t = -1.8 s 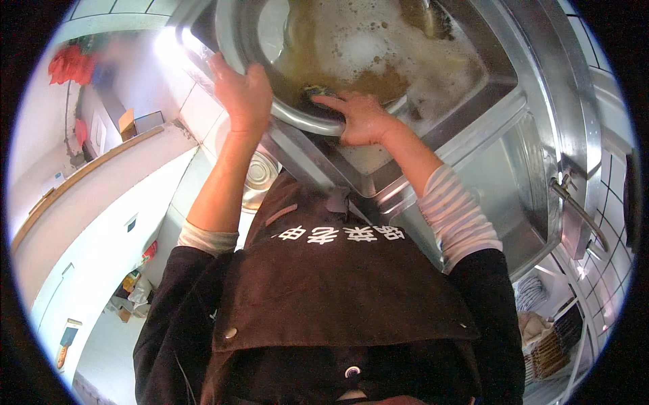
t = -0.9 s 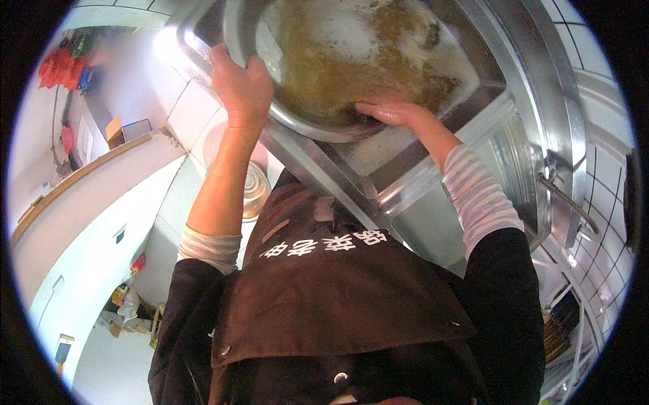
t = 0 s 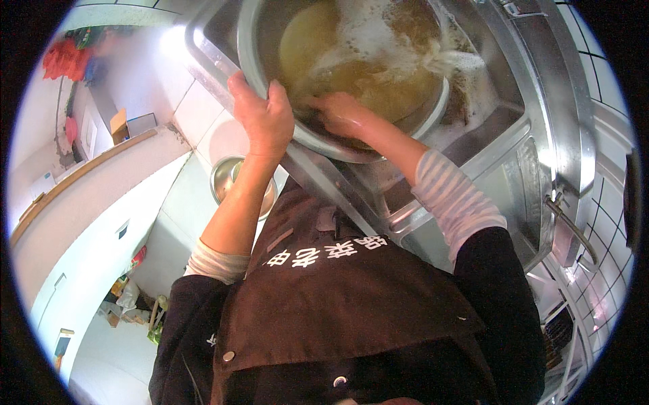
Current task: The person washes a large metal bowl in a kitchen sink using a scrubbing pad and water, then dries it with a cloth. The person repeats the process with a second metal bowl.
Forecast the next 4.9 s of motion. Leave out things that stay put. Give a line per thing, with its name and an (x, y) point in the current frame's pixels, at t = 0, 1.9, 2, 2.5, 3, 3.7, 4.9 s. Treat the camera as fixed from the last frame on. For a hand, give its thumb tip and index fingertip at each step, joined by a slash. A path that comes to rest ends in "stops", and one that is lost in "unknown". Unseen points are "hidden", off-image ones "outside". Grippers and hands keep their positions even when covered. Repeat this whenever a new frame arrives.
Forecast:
steel wool scrubbing pad: (308, 109) (381, 118) (391, 101) (357, 110) (328, 115) hidden (335, 116)
left hand: (277, 80)/(256, 72) (275, 46)/(255, 36) (274, 30)/(254, 18) (278, 27)/(262, 10) (273, 75)/(257, 68) (275, 84)/(257, 71) (271, 76)/(254, 65)
right hand: (325, 119)/(310, 106) (391, 140)/(381, 124) (408, 127)/(399, 117) (373, 129)/(372, 114) (343, 160)/(325, 140) (371, 97)/(369, 81) (336, 132)/(329, 110)

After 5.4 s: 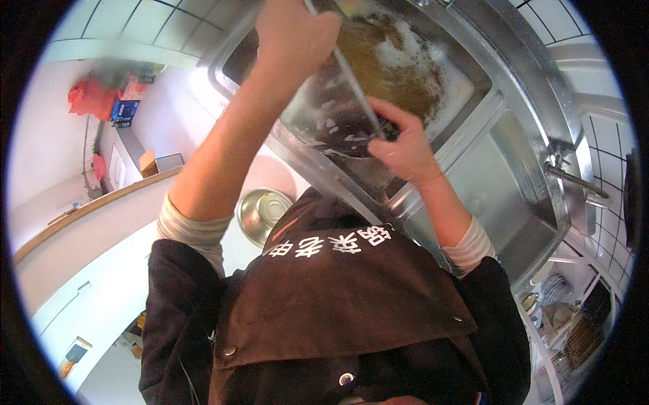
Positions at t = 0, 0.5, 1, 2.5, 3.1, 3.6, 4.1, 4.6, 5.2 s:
large stainless steel bowl: (327, 101) (349, 88) (332, 43) (336, 33) (319, 29) (337, 44) (332, 41) (335, 53) (315, 55)
steel wool scrubbing pad: (376, 129) (469, 136) (434, 39) hidden (383, 77) (435, 76) (300, 93) (382, 99) (343, 25)
left hand: (322, 16)/(297, 8) outside outside (246, 30)/(232, 48) (233, 30)/(237, 40) (280, 22)/(285, 37) outside/(293, 7) (287, 17)/(292, 20) (314, 4)/(311, 17)
right hand: (369, 141)/(356, 102) (449, 109)/(427, 66) (411, 63)/(436, 38) (403, 62)/(400, 69) (362, 90)/(380, 87) (426, 81)/(436, 78) (310, 125)/(316, 117) (386, 94)/(388, 89) (334, 47)/(334, 34)

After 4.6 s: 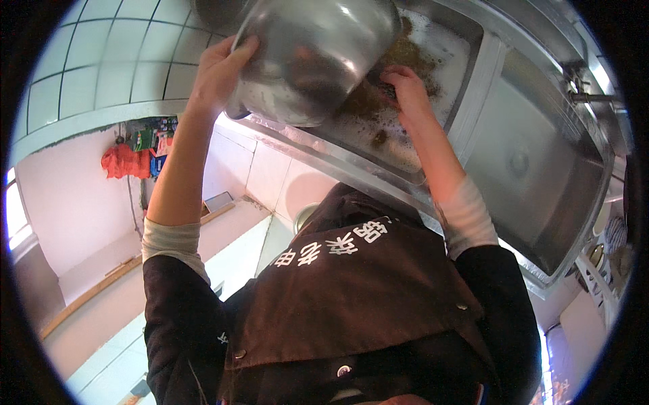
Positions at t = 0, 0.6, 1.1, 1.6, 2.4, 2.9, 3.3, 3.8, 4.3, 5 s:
large stainless steel bowl: (312, 56) (292, 64) (308, 69) (301, 60) (321, 49) (339, 42) (330, 51) (331, 42) (340, 58) (348, 57)
steel wool scrubbing pad: (383, 83) (294, 28) (299, 135) (405, 98) (367, 72) (314, 42) (341, 33) (369, 26) hidden hidden
left hand: (255, 41)/(264, 42) (269, 22)/(274, 33) (283, 25)/(282, 36) (227, 81)/(235, 77) (264, 44)/(265, 42) (283, 50)/(276, 57) (262, 84)/(254, 97) (308, 12)/(302, 12) (263, 95)/(257, 101) (268, 84)/(272, 78)
right hand: (384, 76)/(385, 71) (297, 50)/(290, 39) (326, 144)/(328, 140) (404, 79)/(403, 73) (402, 88)/(403, 87) (302, 84)/(305, 58) (390, 42)/(390, 42) (366, 38)/(371, 32) (407, 60)/(409, 55) (406, 39)/(409, 38)

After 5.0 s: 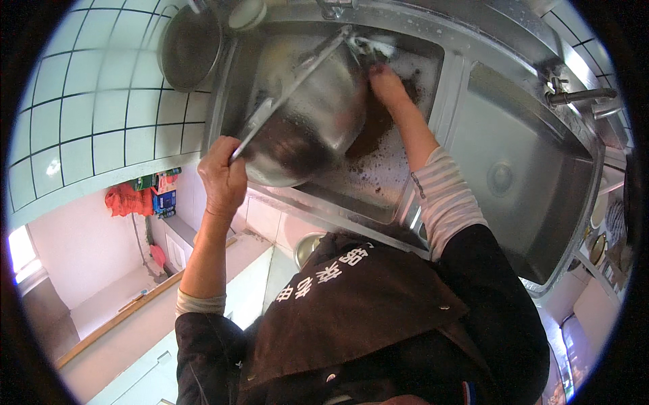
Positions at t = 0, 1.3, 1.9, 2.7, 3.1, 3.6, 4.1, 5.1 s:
large stainless steel bowl: (302, 116) (303, 105) (285, 108) (245, 112) (258, 117) (231, 118) (237, 114) (244, 119)
steel wool scrubbing pad: hidden hidden (374, 75) (378, 80) (346, 13) (368, 132) (349, 156) (408, 26)
left hand: (234, 156)/(237, 149) (277, 174)/(277, 163) (203, 141)/(212, 133) (154, 190)/(161, 172) (161, 201)/(166, 184) (143, 202)/(153, 184) (154, 192)/(161, 174) (160, 201)/(165, 184)
right hand: (369, 72)/(373, 68) (383, 99)/(386, 98) (368, 49)/(366, 46) (389, 90)/(386, 79) (355, 26)/(340, 6) (359, 111)/(357, 109) (347, 130)/(349, 129) (522, 144)/(524, 145)

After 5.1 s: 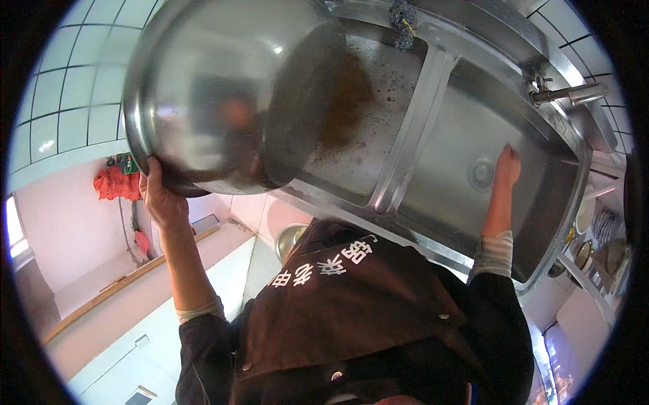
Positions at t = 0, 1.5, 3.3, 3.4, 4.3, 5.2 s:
large stainless steel bowl: (235, 93) (269, 102) (322, 100) (308, 110) (291, 118) (356, 222)
left hand: (148, 162)/(155, 147) (178, 147)/(189, 138) (244, 93)/(246, 80) (236, 107)/(232, 97) (190, 146)/(208, 132) (312, 264)/(318, 262)
right hand: (506, 145)/(509, 148) (495, 160)/(494, 160) (470, 110)/(460, 105) (496, 128)/(496, 123) (486, 137)/(481, 136) (504, 205)/(545, 125)

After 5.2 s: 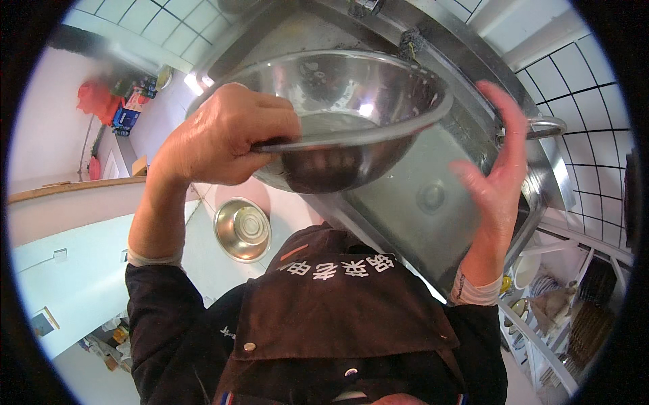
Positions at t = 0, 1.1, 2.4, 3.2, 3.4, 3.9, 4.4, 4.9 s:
large stainless steel bowl: (327, 119) (269, 58) (285, 66) (343, 121) (347, 121) (268, 104) (281, 90) (299, 80)
left hand: (274, 150)/(283, 139) (166, 76)/(180, 67) (190, 81)/(210, 71) (301, 211)/(300, 190) (253, 150)/(226, 132) (197, 110)/(198, 96) (218, 83)/(214, 77) (239, 68)/(230, 71)
right hand: (448, 148)/(485, 91) (445, 139)/(434, 131) (427, 162)/(419, 162) (418, 187)/(422, 180) (414, 190)/(420, 183) (442, 177)/(441, 173) (409, 127)/(390, 125) (439, 174)/(434, 172)

